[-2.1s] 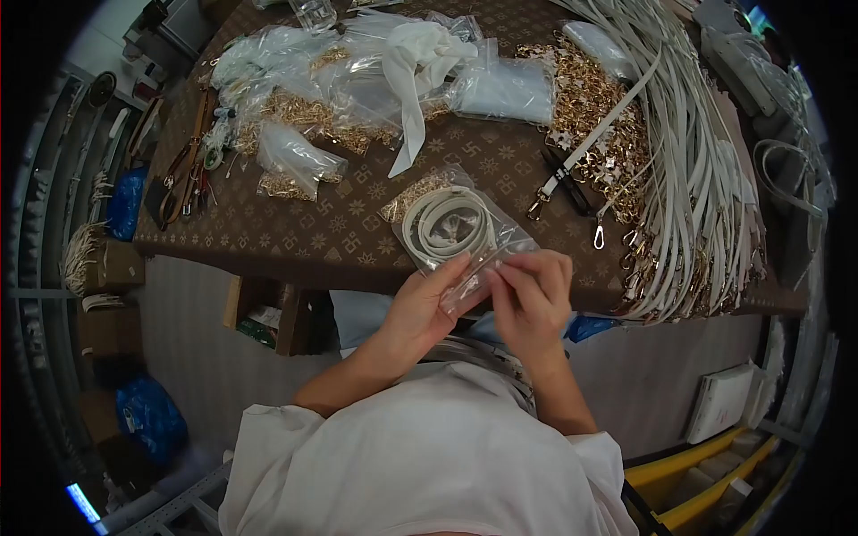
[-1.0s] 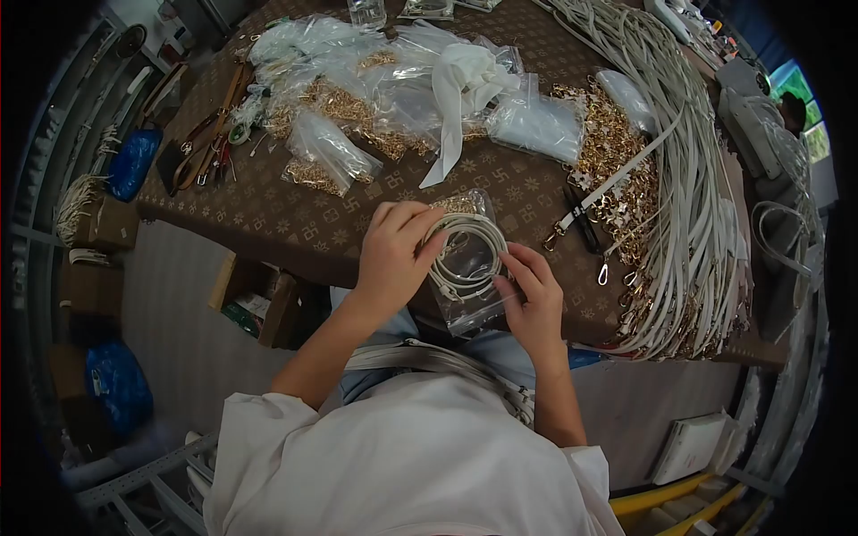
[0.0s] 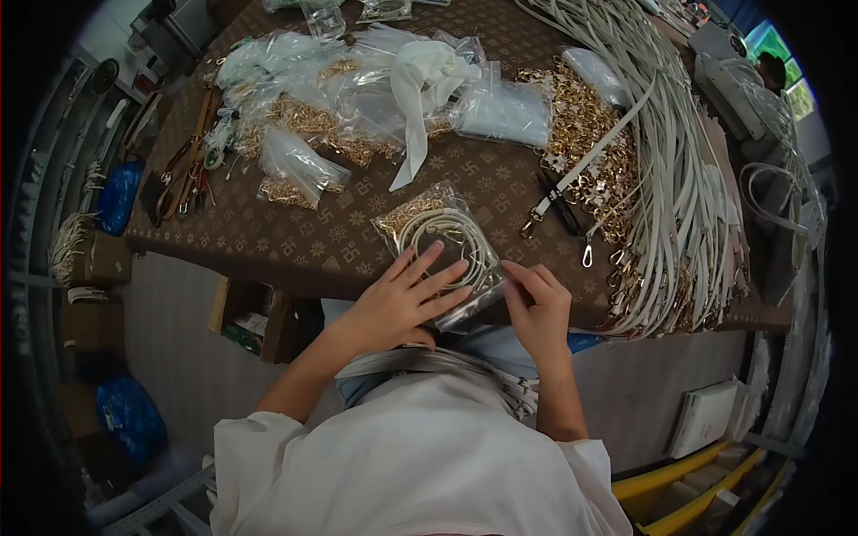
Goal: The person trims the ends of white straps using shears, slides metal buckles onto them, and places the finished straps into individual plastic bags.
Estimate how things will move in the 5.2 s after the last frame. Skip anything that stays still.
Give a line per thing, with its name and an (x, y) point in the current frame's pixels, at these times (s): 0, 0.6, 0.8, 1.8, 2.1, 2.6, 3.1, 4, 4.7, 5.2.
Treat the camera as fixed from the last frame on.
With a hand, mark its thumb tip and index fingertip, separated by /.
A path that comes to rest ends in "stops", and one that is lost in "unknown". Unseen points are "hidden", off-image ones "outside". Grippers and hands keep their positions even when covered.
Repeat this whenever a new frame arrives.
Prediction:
clear plastic bag with coiled white strap: (442, 251) (471, 227) (466, 222) (467, 241) (471, 254) (525, 263) outside hidden hidden hidden
left hand: (440, 338)/(465, 286) (409, 190)/(443, 179) (409, 190)/(430, 155) (435, 233)/(446, 222) (418, 235)/(421, 231) (478, 266)/(487, 232) outside (475, 347)/(476, 348) (440, 355)/(435, 366) (432, 357)/(425, 365)
right hand: (511, 283)/(508, 264) (534, 222)/(540, 211) (523, 220)/(529, 215) (508, 241)/(518, 229) (513, 253)/(540, 244) (593, 260)/(598, 260) (502, 378)/(504, 371) (511, 399)/(514, 389) (523, 356)/(524, 343) (493, 346)/(501, 361)

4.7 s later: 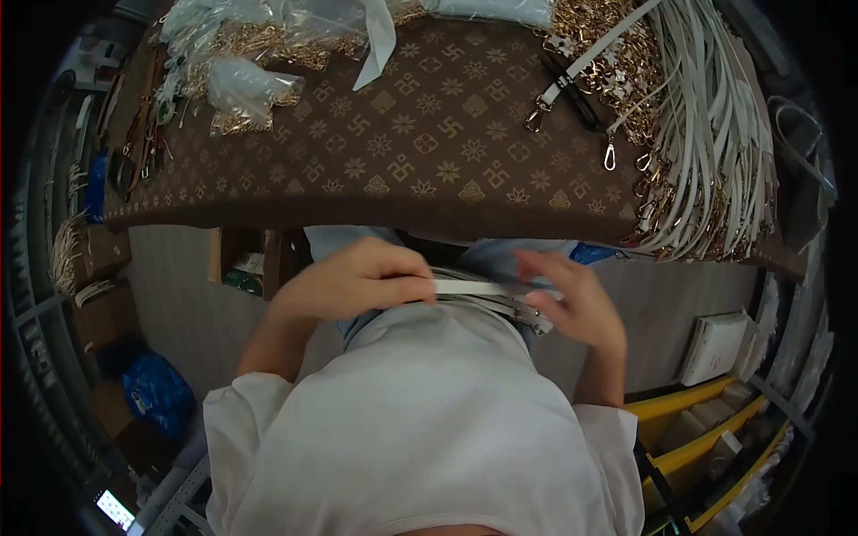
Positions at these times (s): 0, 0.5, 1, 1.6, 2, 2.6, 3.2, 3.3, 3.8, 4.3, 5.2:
white strap with gold clasp: (466, 287) (454, 280) (456, 270) (440, 280) (423, 207) (407, 193) (427, 212) (428, 212) (433, 213) (431, 219) (404, 212)
small black shears: (572, 91) (572, 91) (572, 91) (572, 91) (572, 91) (563, 81) (600, 102) (586, 126) (456, 221) (452, 230) (553, 100)
left hand: (430, 287)/(426, 300) (418, 292)/(413, 301) (347, 292)/(358, 297) (362, 294)/(360, 290) (402, 227)/(403, 206) (380, 201)/(415, 203) (402, 238)/(435, 210) (408, 241)/(437, 210) (416, 248)/(431, 207) (415, 253)/(434, 214) (351, 244)/(345, 229)
right hand: (535, 282)/(536, 264) (497, 272)/(508, 289) (601, 233)/(600, 257) (538, 268)/(537, 280) (432, 245)/(418, 228) (567, 90)/(578, 76) (579, 119)/(578, 119) (569, 140)/(560, 133) (464, 251)/(468, 201) (461, 251)/(462, 206) (448, 225)/(448, 214)

